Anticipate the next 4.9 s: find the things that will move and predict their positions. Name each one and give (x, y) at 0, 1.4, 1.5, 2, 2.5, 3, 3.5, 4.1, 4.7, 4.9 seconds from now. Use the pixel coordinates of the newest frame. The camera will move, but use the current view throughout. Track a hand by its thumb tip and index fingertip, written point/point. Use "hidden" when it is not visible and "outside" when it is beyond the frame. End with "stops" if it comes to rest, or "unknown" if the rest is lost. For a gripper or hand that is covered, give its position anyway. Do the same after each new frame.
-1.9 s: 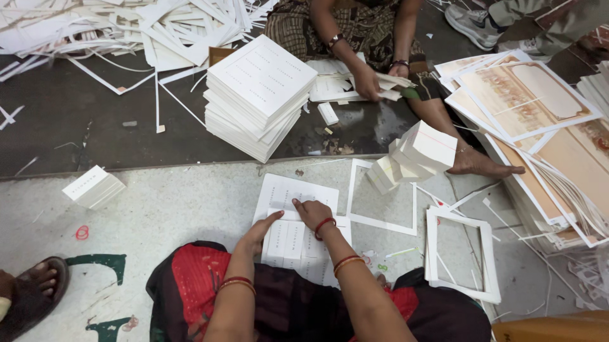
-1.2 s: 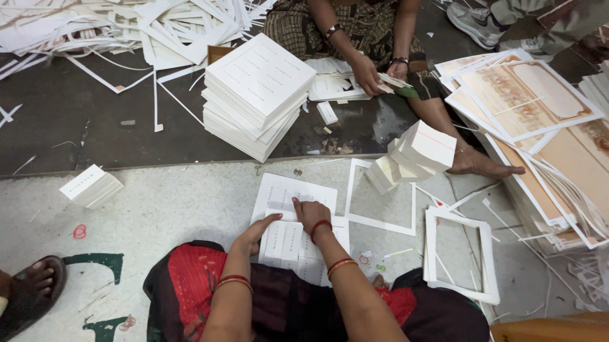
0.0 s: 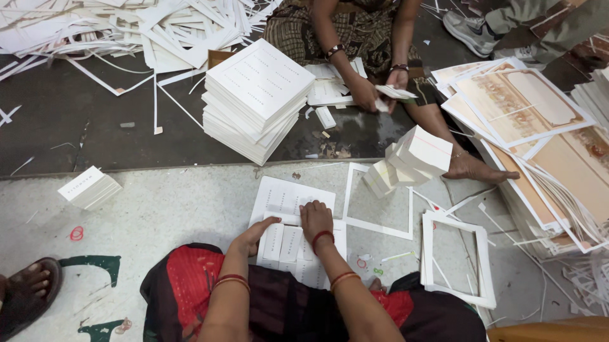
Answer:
stack of white die-cut card sheets: (301, 251) (298, 250) (298, 250) (300, 250) (299, 252) (301, 248) (312, 243) (308, 251) (301, 250) (303, 251)
small bundle of white cards: (290, 243) (286, 243) (286, 241) (287, 238) (286, 238) (284, 238) (234, 213) stops
left hand: (279, 219)/(285, 224) (279, 213)/(278, 217) (279, 214)/(277, 218) (279, 215)/(272, 219) (279, 215)/(274, 221) (282, 213)/(277, 217) (288, 211)/(280, 215) (279, 204)/(273, 217) (272, 205)/(267, 220) (272, 204)/(268, 216)
right hand: (303, 206)/(305, 211) (283, 248)/(287, 225) (282, 247)/(286, 225) (284, 252)/(289, 236) (288, 259)/(286, 247) (287, 242)/(290, 225) (230, 209)/(238, 194) (294, 206)/(295, 210) (269, 225)/(275, 232) (269, 225)/(271, 225)

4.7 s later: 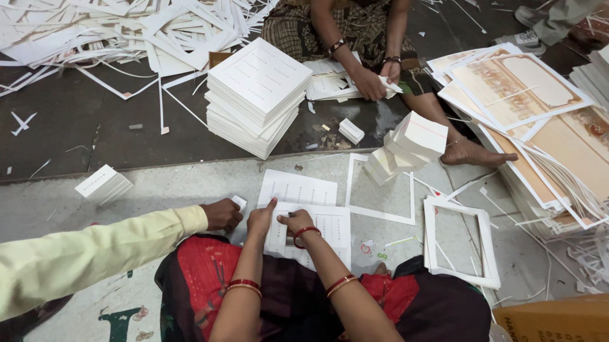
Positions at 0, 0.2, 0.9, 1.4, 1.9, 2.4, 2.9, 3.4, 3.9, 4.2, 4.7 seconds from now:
small bundle of white cards: (279, 229) (279, 230) (280, 228) (278, 225) (275, 247) (284, 201) (232, 198) (229, 204) stops
left hand: (276, 197)/(273, 212) (277, 196)/(273, 209) (279, 197)/(274, 210) (275, 199)/(275, 211) (274, 198)/(282, 211) (271, 199)/(274, 196) (228, 201)/(217, 199) (303, 218)/(293, 228) (306, 225)/(295, 228) stops
right hand: (275, 216)/(281, 223) (275, 216)/(277, 217) (275, 219)/(277, 221) (276, 226)/(277, 216) (285, 248)/(284, 231) (296, 198)/(297, 186) (344, 208)/(346, 203) (335, 209)/(342, 218) (326, 206)/(337, 196) (302, 208)/(309, 206) (300, 199)/(310, 206)

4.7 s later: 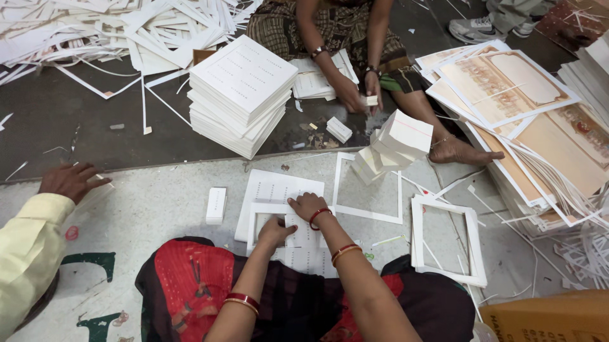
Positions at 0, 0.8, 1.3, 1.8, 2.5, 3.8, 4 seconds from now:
left hand: (297, 228)/(285, 227) (300, 224)/(291, 220) (301, 227)/(295, 222) (300, 228)/(295, 222) (308, 228)/(302, 223) stops
right hand: (288, 200)/(298, 206) (283, 201)/(295, 210) (278, 204)/(295, 215) (279, 202)/(295, 212) (294, 201)/(308, 212) (300, 202)/(316, 214) (298, 203)/(314, 213)

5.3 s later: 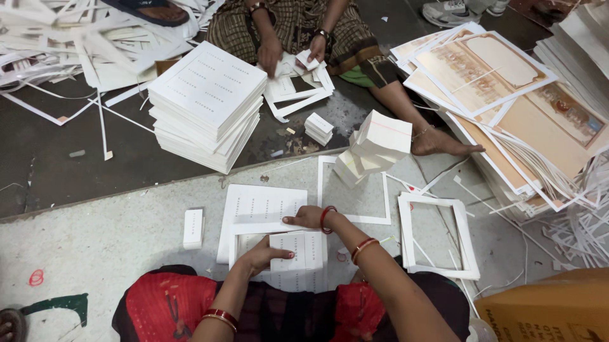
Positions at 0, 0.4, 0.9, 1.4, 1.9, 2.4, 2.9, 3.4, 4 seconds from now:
left hand: (291, 256)/(288, 236) (291, 258)/(290, 238) (289, 257)/(298, 243) (288, 260)/(297, 246) (290, 262)/(299, 243) (290, 259)/(297, 241) (290, 259)/(300, 242) (295, 250)/(297, 235) (293, 245)/(294, 230)
right hand: (283, 221)/(301, 228) (287, 223)/(301, 231) (283, 227)/(301, 229) (282, 225)/(299, 230) (285, 222)/(302, 229) (284, 212)/(293, 214) (312, 257)/(304, 232) (315, 252)/(312, 231) (316, 246)/(309, 227)

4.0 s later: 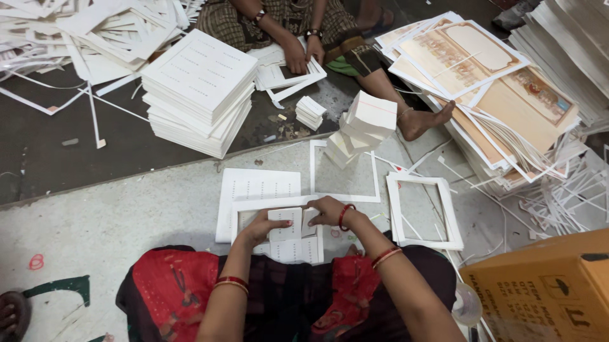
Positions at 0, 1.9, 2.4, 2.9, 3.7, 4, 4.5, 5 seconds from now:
stack of white die-cut card sheets: (277, 236) (279, 228) (287, 225) (268, 229) (273, 232) (279, 237) stops
small bundle of white cards: (310, 221) (282, 186) (184, 214) (186, 221) stops
thick bundle of white cards: (285, 224) (295, 221) (303, 216) (293, 222) (300, 238) (278, 211) (282, 256) (285, 268)
left hand: (289, 225)/(289, 212) (303, 218)/(294, 203) (79, 274)/(77, 271) (279, 223)/(274, 207) (293, 245)/(306, 229) (288, 225)/(287, 203) (286, 267)/(279, 249) (281, 265)/(278, 260)
right hand: (311, 226)/(304, 208) (300, 189)/(300, 176) (196, 219)/(192, 203) (241, 181)/(243, 178) (295, 194)/(291, 190) (306, 208)/(299, 198) (294, 266)/(292, 249) (289, 278)/(290, 258)

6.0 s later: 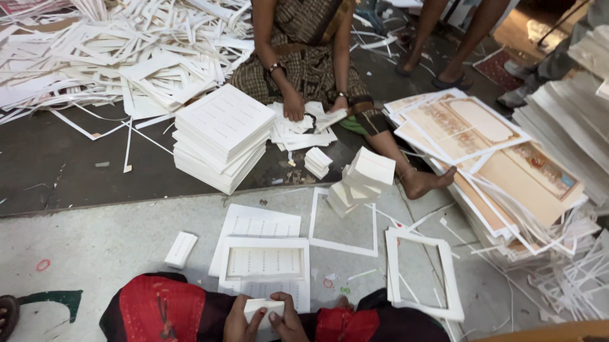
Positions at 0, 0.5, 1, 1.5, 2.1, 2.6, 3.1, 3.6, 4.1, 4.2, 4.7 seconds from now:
thick bundle of white cards: (264, 310) (274, 314) (276, 269) (250, 258) (198, 266) (167, 290) (121, 259) (109, 274) stops
left hand: (262, 306)/(255, 303) (253, 285)/(270, 292) (240, 254)/(254, 253) (239, 246)/(243, 243) (209, 265)/(203, 242) (200, 298)/(161, 268) (131, 246)/(124, 245) (125, 251)/(87, 249) (239, 267)/(222, 263) (239, 270)/(223, 264) (244, 271)/(235, 274)
right hand: (271, 313)/(274, 296) (288, 282)/(277, 294) (313, 247)/(299, 243) (260, 245)/(257, 230) (217, 273)/(222, 232) (185, 307)/(188, 257) (234, 280)/(240, 235) (307, 267)/(310, 247) (248, 287)/(255, 271) (248, 288)/(255, 274) (245, 290)/(251, 265)

